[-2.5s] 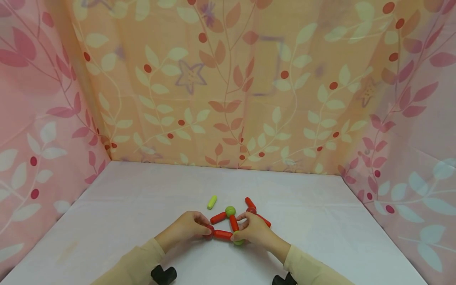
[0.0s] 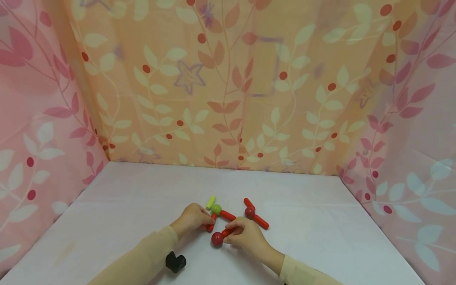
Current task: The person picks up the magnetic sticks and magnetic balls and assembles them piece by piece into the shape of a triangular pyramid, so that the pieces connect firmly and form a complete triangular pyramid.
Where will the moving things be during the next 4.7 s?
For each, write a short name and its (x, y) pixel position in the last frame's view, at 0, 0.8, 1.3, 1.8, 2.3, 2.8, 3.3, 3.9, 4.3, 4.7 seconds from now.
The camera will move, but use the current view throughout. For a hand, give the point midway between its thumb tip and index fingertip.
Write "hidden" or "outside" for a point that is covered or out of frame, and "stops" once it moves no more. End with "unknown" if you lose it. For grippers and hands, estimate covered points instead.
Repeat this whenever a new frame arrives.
left hand: (211, 225) (212, 226) (214, 226) (216, 226) (216, 226) (206, 217) (204, 208) (206, 200) stops
right hand: (223, 237) (221, 236) (221, 235) (221, 235) (222, 234) (241, 223) (250, 213) (257, 199) (258, 198) (255, 202)

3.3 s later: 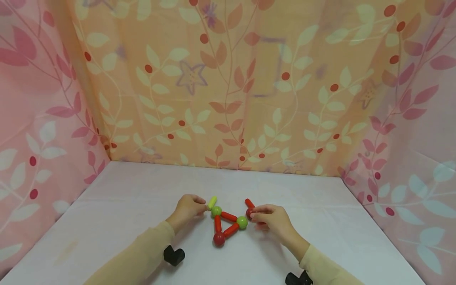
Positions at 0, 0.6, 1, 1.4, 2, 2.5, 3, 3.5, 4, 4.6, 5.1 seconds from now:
left hand: (206, 208) (207, 201) (208, 201) (210, 202) (210, 205) (208, 209) (206, 204) (206, 199) (210, 199) (217, 201) (218, 204)
right hand: (252, 214) (258, 200) (259, 199) (256, 203) (252, 209) stops

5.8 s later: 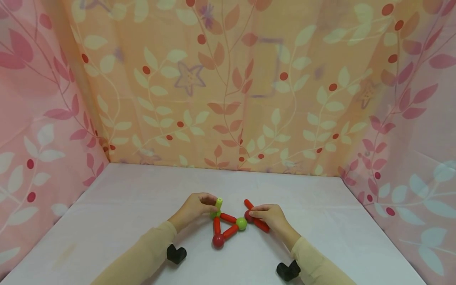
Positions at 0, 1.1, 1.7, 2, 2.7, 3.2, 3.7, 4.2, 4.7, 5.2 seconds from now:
red magnetic ball: (249, 216) (250, 218) (249, 211) (241, 214) (233, 215) (232, 216) (233, 216) (244, 206) (248, 208) (249, 210)
red magnetic stick: (261, 226) (263, 228) (259, 225) (250, 228) (236, 232) (228, 233) (225, 232) (222, 230) (219, 225) (219, 226)
left hand: (218, 206) (213, 209) (222, 218) (228, 223) (232, 231) (230, 231) (228, 231) (225, 228) (222, 220) (222, 222)
right hand: (250, 213) (255, 226) (253, 221) (245, 222) (234, 219) (234, 217) (233, 214) (243, 204) (249, 206) (250, 209)

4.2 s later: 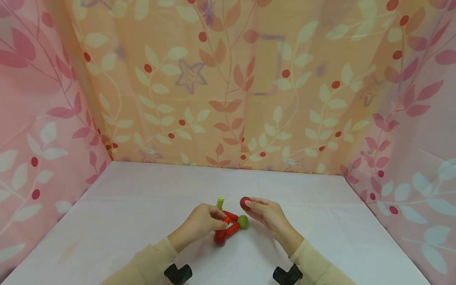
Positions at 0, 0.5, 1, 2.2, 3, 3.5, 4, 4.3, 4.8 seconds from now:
red magnetic ball: (245, 203) (250, 206) (251, 208) (252, 213) stops
left hand: (227, 225) (224, 218) (223, 219) (223, 225) (223, 226) (223, 225) (222, 224) (217, 218) (208, 212)
right hand: (244, 202) (250, 204) (251, 207) (251, 213) (252, 215) (257, 211) (257, 200) (255, 201) (251, 202)

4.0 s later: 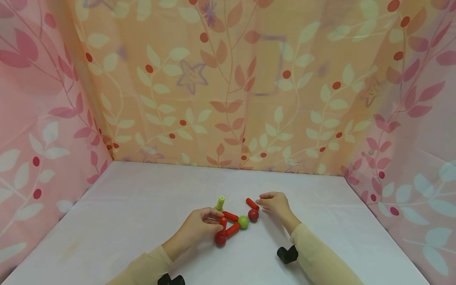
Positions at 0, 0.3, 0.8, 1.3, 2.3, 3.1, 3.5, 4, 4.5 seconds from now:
red magnetic stick: (252, 204) (252, 204) (251, 203) (252, 203) (251, 200) (245, 207) (243, 210) stops
left hand: (222, 224) (218, 218) (209, 212) (210, 204) (219, 201) stops
right hand: (258, 201) (256, 201) (251, 203) (251, 203) (251, 198) (244, 206) (243, 210) stops

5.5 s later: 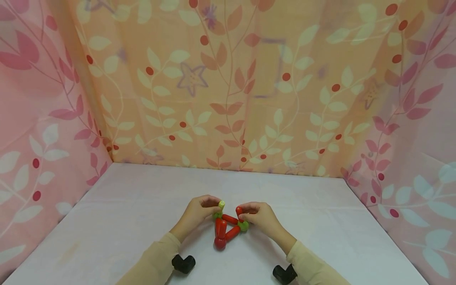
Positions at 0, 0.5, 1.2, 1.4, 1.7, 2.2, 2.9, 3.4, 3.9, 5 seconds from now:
left hand: (221, 207) (218, 212) (222, 227) (222, 226) (223, 225) (223, 225) (218, 214) (222, 213) (222, 215) (220, 226)

